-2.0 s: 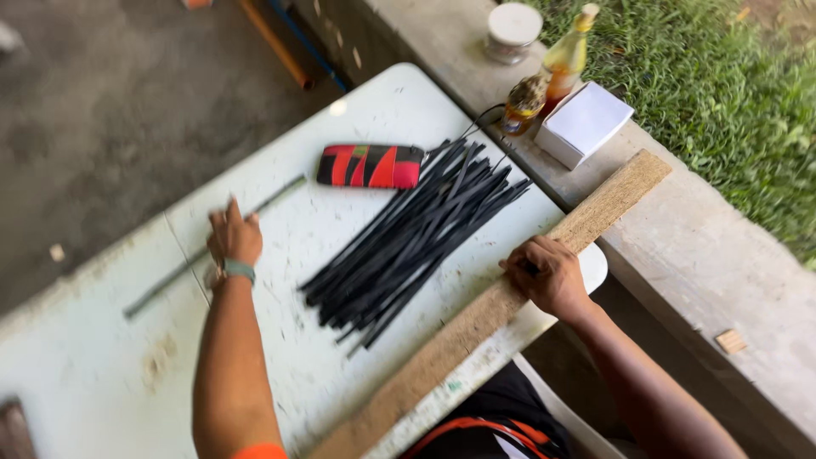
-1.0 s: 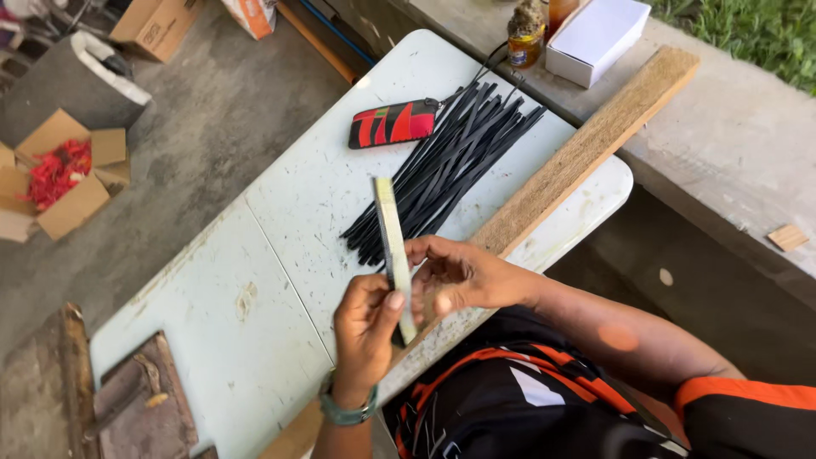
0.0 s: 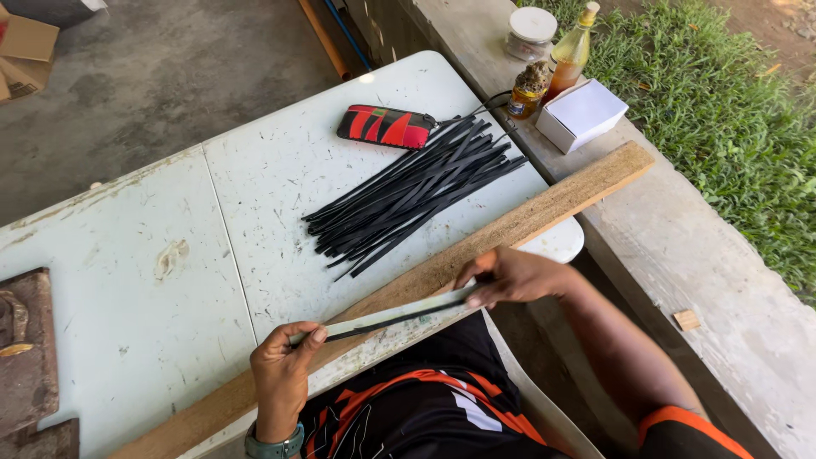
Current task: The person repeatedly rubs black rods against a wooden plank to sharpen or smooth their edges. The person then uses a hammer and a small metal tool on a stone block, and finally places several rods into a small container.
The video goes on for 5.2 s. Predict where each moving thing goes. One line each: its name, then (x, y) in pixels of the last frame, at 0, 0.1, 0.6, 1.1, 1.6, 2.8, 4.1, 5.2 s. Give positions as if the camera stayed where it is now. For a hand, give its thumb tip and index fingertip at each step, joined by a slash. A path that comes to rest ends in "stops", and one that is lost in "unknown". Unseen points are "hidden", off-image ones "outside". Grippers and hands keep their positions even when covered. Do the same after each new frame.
black strip with pale green underside: (389, 317) (397, 312) (401, 291) (401, 294) (406, 305) (409, 304) (405, 309) (409, 303)
left hand: (318, 332)/(313, 325) (319, 336)/(315, 331) (298, 342)/(293, 337) (473, 271)/(468, 255) (500, 258)/(496, 254) (499, 256)/(500, 248) (473, 264)/(485, 257) (456, 280)/(464, 273)
right hand: (471, 305)/(459, 292) (494, 283)/(481, 270) (504, 247)/(500, 240) (508, 233)/(503, 230) (518, 243)/(512, 237) (519, 249)/(514, 243) (530, 286)/(501, 242) (508, 287)/(482, 259)

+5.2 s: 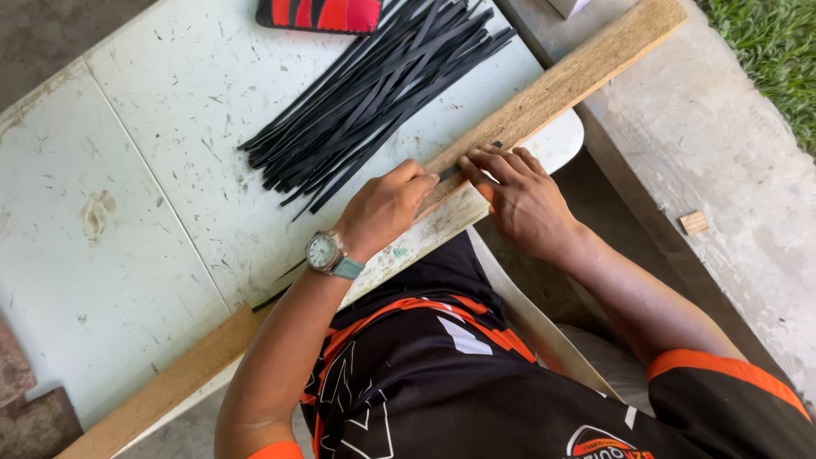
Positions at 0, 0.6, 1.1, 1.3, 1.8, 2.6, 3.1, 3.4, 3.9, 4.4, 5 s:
black strip with pale green underside: (374, 223) (377, 215) (376, 206) (381, 208) (387, 205) (431, 185) (442, 168) (444, 168) (438, 159) (434, 153) (429, 147)
left hand: (427, 188)/(437, 176) (419, 189)/(419, 187) (384, 208)/(392, 199) (384, 207)/(394, 197) (398, 208)/(391, 213) (422, 197)/(427, 184) (435, 173)/(441, 162) (428, 182)/(440, 168) (424, 185)/(425, 169) (416, 161)/(421, 145) (409, 168)/(419, 153)
right hand: (491, 189)/(458, 158) (475, 200)/(442, 167) (466, 207)/(426, 179) (458, 207)/(416, 182) (448, 218)/(405, 189) (557, 95)/(540, 96) (505, 190)/(468, 147) (493, 194)/(460, 153) (487, 170)/(452, 147) (507, 110)/(481, 103) (478, 171)/(441, 130)

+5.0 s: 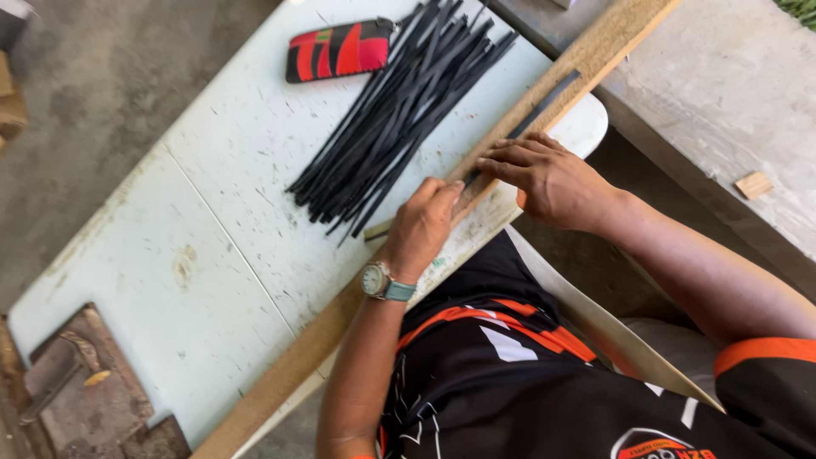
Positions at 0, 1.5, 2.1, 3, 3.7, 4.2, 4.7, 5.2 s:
black strip with pale green underside: (472, 176) (472, 190) (467, 195) (476, 188) (467, 193) (471, 197) (471, 202) (468, 195)
left hand: (454, 198)/(462, 183) (440, 217)/(446, 206) (423, 231)/(432, 222) (414, 241)/(419, 232) (387, 264)/(392, 254) (386, 267)/(390, 267) (380, 282)/(384, 273) (376, 281)/(377, 274)
right hand: (524, 193)/(481, 159) (496, 213)/(458, 188) (484, 229)/(452, 202) (479, 239)/(439, 217) (457, 254)/(420, 232) (448, 268)/(412, 245) (438, 277)/(402, 254) (437, 277)/(397, 259)

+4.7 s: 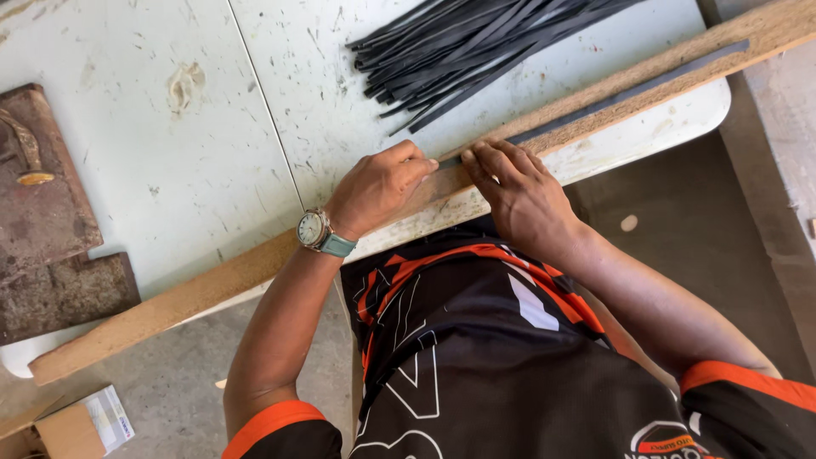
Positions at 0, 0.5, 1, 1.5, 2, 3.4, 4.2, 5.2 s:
black strip with pale green underside: (580, 113) (586, 103) (592, 102) (601, 95) (602, 90) (586, 97) (609, 80) (607, 82)
left hand: (426, 175)/(435, 165) (424, 172)/(429, 164) (414, 174)/(426, 163) (416, 171)/(425, 161) (391, 176)/(392, 175) (430, 188)/(421, 160) (520, 152)/(510, 119) (441, 164)/(429, 152)
right hand: (495, 190)/(465, 151) (496, 189)/(457, 154) (499, 185)/(454, 153) (488, 183)/(448, 151) (470, 182)/(438, 146) (774, 87)/(753, 17) (758, 79)/(755, 6) (504, 198)/(500, 142)

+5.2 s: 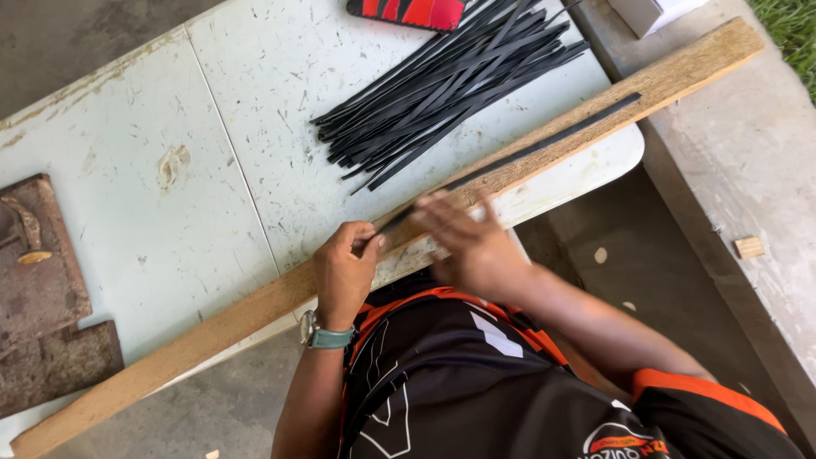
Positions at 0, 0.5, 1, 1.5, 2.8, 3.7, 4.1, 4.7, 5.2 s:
long wooden plank: (389, 232) (389, 232) (389, 232) (389, 232) (389, 232) (409, 159) (417, 79) outside outside
black strip with pale green underside: (500, 162) (482, 173) (433, 123) hidden hidden hidden hidden hidden hidden
left hand: (380, 237)/(369, 228) (361, 231)/(358, 223) (344, 196)/(300, 167) (317, 182)/(308, 179) (319, 326)/(290, 250) (231, 246)/(202, 188) (279, 67)/(289, 0) outside outside
right hand: (436, 260)/(422, 215) (553, 164)/(558, 129) (552, 119)/(549, 77) (540, 132)/(545, 94) (469, 198)/(441, 124) (624, 125)/(628, 73) (662, 208)/(671, 122) (753, 197)/(796, 115) (785, 129)/outside

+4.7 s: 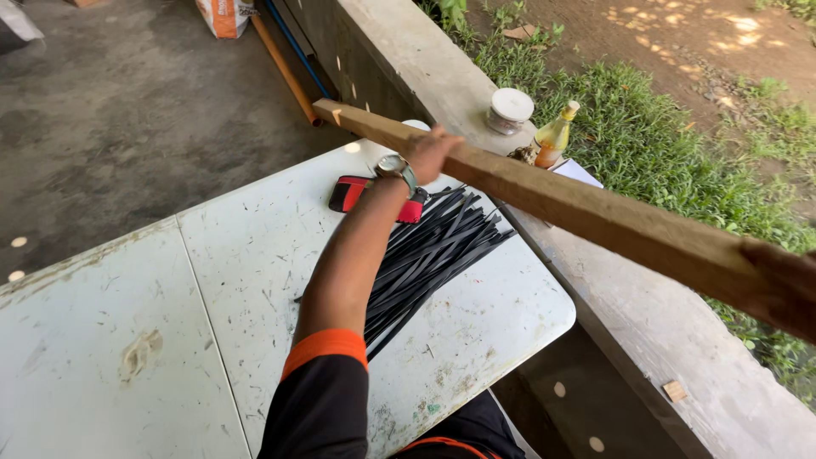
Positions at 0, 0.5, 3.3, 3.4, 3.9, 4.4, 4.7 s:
long wooden plank: (523, 186) (526, 157) (466, 63) (466, 66) (451, 80) (429, 102) hidden
left hand: (438, 159)/(472, 135) (526, 172)/(539, 128) (438, 100)/(408, 77) (440, 98)/(409, 76) (420, 136)/(406, 108) (374, 188)/(359, 173) (364, 210)/(347, 189)
right hand: (677, 364)/(681, 301) (678, 318)/(699, 262) unknown

